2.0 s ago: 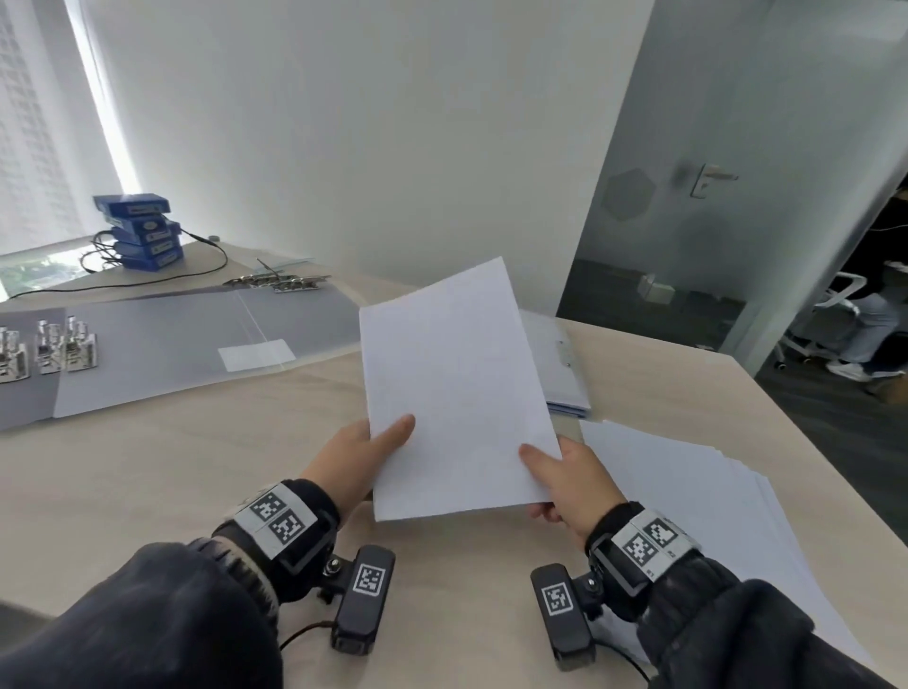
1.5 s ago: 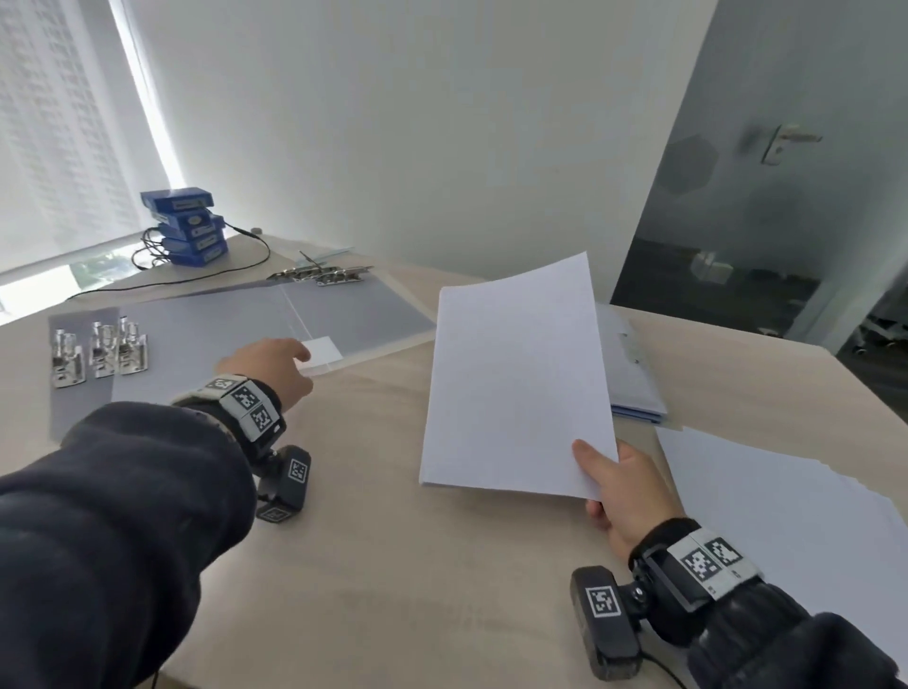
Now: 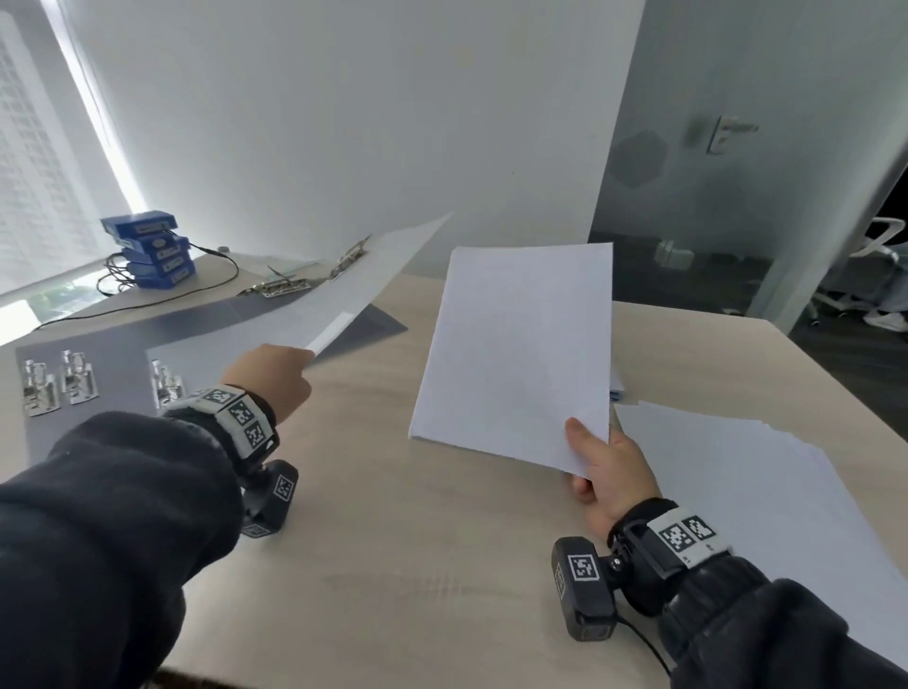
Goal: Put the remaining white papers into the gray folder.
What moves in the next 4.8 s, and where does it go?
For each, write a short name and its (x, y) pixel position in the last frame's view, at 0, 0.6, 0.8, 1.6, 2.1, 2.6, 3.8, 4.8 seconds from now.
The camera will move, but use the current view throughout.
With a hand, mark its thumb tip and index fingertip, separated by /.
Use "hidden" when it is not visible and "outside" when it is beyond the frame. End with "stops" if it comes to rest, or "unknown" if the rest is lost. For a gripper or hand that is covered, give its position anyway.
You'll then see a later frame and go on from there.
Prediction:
translucent clip folder: (295, 321) (474, 423) (463, 435) (534, 418) (506, 424) (499, 428) stops
sheaf of white paper: (522, 355) (622, 365) (585, 403) (418, 437) (406, 469) (415, 466) stops
left hand: (292, 376)/(305, 368) (493, 513)/(513, 491) (496, 526)/(504, 509) (309, 435)/(303, 414) (301, 438)/(311, 420) (305, 439)/(315, 417) (299, 428)/(311, 412) (324, 462)/(316, 427)
right hand: (567, 422)/(564, 431) (665, 423)/(657, 428) (635, 447)/(625, 455) (497, 460)/(497, 476) (480, 465)/(479, 478) (498, 449)/(489, 445) (513, 472)/(498, 450) (512, 472)/(497, 451)

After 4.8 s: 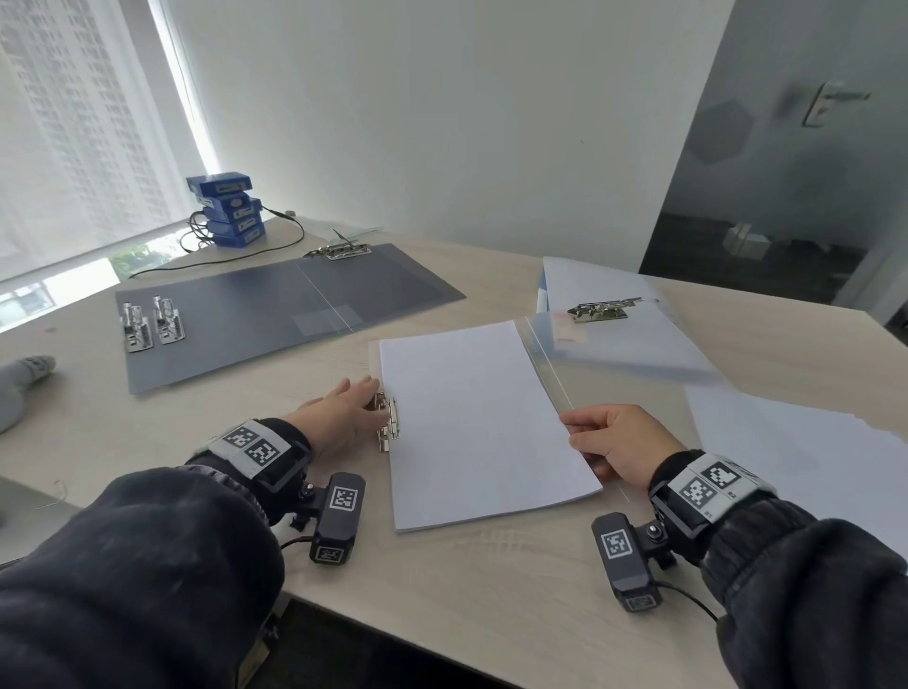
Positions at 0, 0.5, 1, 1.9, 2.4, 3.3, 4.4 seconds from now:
sheaf of white paper: (477, 423) (478, 424) (477, 425) (543, 433) stops
sheaf of white paper: hidden hidden hidden (849, 535) (849, 535) (859, 535) (879, 518)
left hand: (387, 414)/(379, 382) (400, 433)/(377, 375) (405, 427)/(375, 376) (776, 523)/(794, 523) (796, 527)/(776, 513) (783, 542)/(790, 541) (762, 529)/(773, 531)
right hand: (573, 441)/(557, 420) (573, 441)/(557, 420) (573, 440)/(562, 424) outside outside outside outside

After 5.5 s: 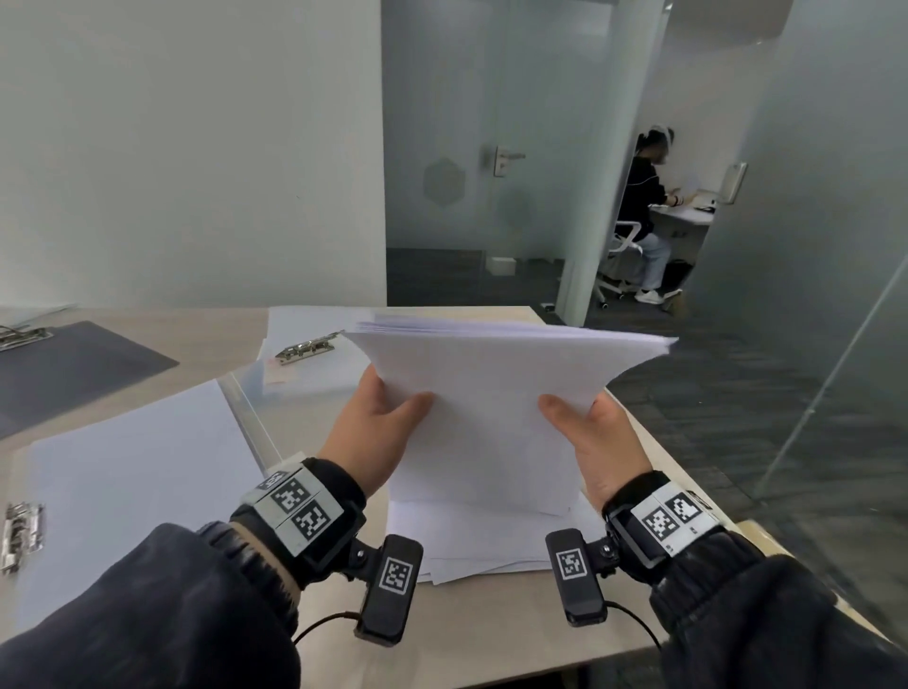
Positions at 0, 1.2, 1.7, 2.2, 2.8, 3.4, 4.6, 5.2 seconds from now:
translucent clip folder: (263, 433) (263, 433) (263, 433) (252, 444) (196, 505) stops
sheaf of white paper: (494, 412) (506, 389) (463, 386) (402, 412) (297, 434) (287, 524) (304, 490) (298, 493)
left hand: (428, 391)/(417, 356) (444, 453)/(451, 440) (405, 427)/(412, 433) (289, 495)/(316, 475) (197, 454)/(212, 462) (178, 531)/(205, 506) (214, 475)/(222, 471) (219, 456)/(225, 451)
right hand: (544, 402)/(544, 379) (533, 423)/(535, 419) (519, 433)/(513, 423) (464, 437)/(457, 433) (369, 461)/(364, 458) (371, 487)/(371, 491) (387, 450)/(380, 438) (370, 423)/(370, 426)

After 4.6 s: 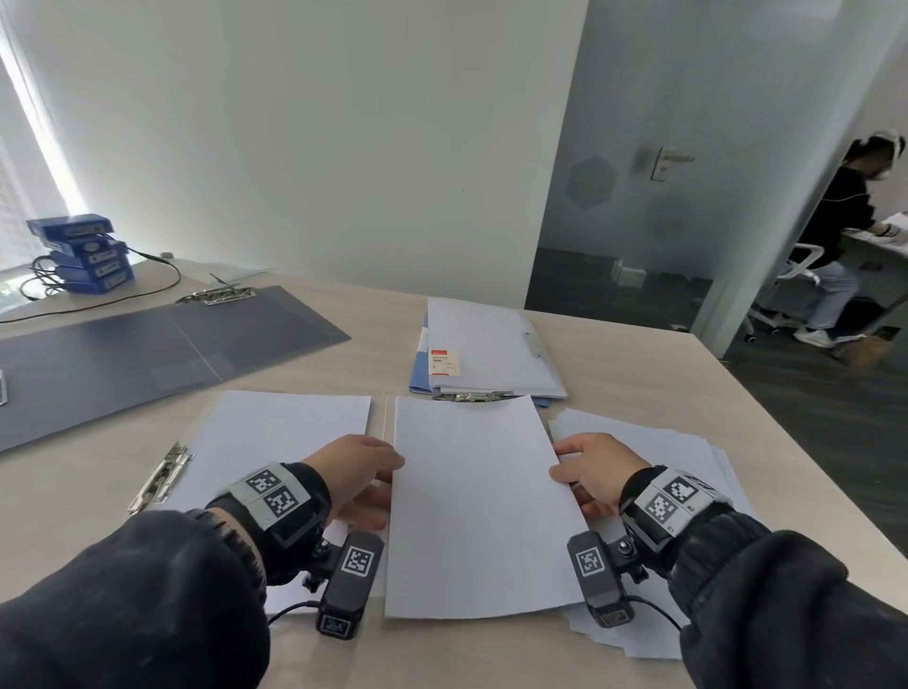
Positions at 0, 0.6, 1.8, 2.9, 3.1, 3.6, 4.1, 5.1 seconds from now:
translucent clip folder: (380, 486) (380, 486) (380, 486) (380, 486) (380, 486) (380, 486) (374, 492) (416, 504)
sheaf of white paper: (277, 448) (277, 448) (277, 448) (277, 448) (277, 448) (277, 448) (287, 479) (413, 425)
sheaf of white paper: (478, 500) (476, 504) (467, 504) (459, 504) (460, 507) (476, 501) stops
left hand: (398, 463)/(402, 459) (403, 445)/(405, 440) (416, 465)/(421, 428) (418, 462)/(423, 426) (418, 461)/(423, 425) (370, 445)/(376, 417) (214, 478)/(182, 462) (421, 384)/(424, 313)
right hand: (555, 476)/(546, 459) (544, 444)/(542, 446) (469, 394)/(460, 359) (468, 414)/(432, 392) (469, 415)/(435, 392) (533, 449)/(538, 436) (538, 472)/(549, 475) (573, 410)/(556, 444)

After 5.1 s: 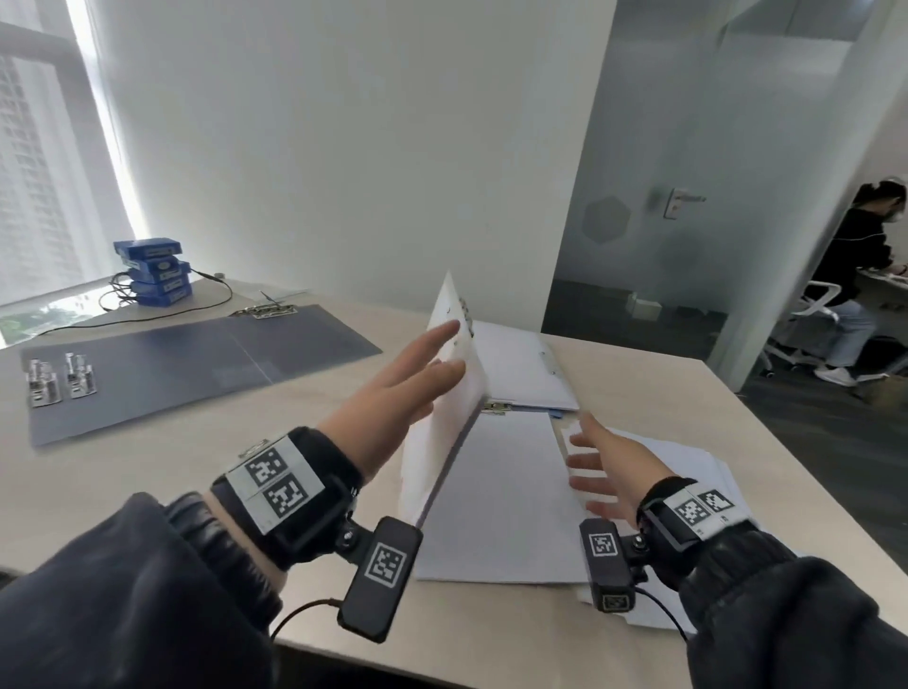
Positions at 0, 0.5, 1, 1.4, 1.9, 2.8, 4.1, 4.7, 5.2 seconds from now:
translucent clip folder: (457, 455) (509, 485) (511, 486) (497, 449) (500, 381) (506, 336) (572, 375) stops
left hand: (464, 363)/(463, 315) (459, 482)/(435, 445) (455, 481)/(452, 485) (441, 465)/(442, 432) (450, 392)/(450, 394) (473, 381)/(457, 359) (584, 507)/(577, 476) (588, 514)/(578, 475) (589, 515)/(578, 475)
right hand: (582, 409)/(567, 441) (584, 467)/(588, 487) (590, 487)/(613, 503) (574, 470)/(576, 482) (571, 433)/(568, 429) (564, 386)/(570, 374) (746, 542)/(737, 522) (731, 532)/(724, 520) (725, 513)/(725, 508)

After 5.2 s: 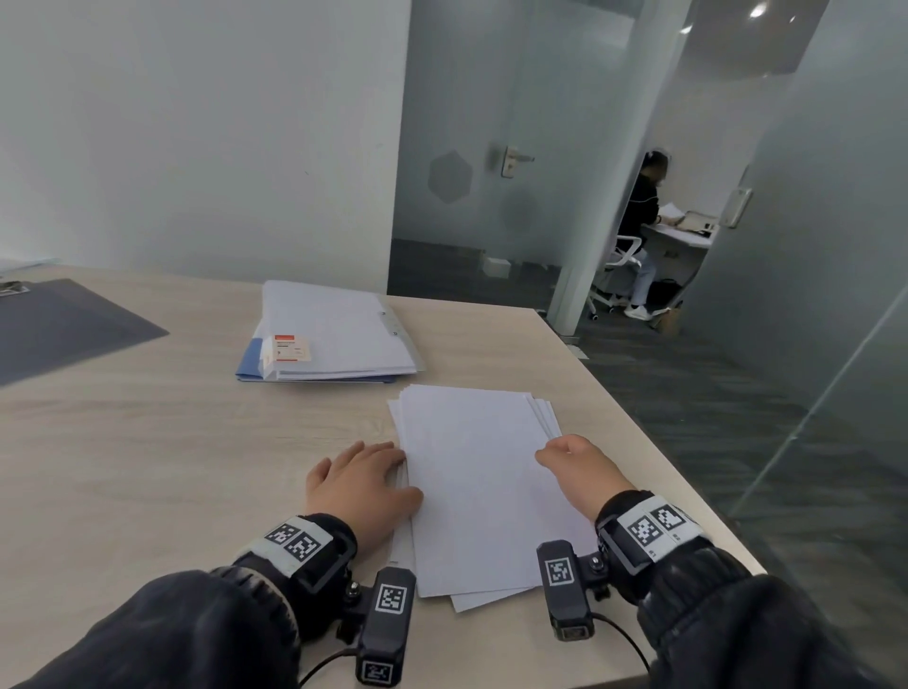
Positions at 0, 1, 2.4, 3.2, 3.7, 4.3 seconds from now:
sheaf of white paper: (480, 483) (448, 482) (260, 374) (281, 375) (276, 386) (185, 354)
left hand: (414, 485)/(406, 443) (388, 478)/(353, 406) (152, 435)/(140, 356) (161, 423)/(164, 387) (164, 441)/(166, 424) outside
right hand: (542, 452)/(543, 447) (513, 446)/(517, 438) (334, 432)/(323, 392) (336, 423)/(331, 409) (313, 454)/(309, 435) (273, 418)/(258, 425)

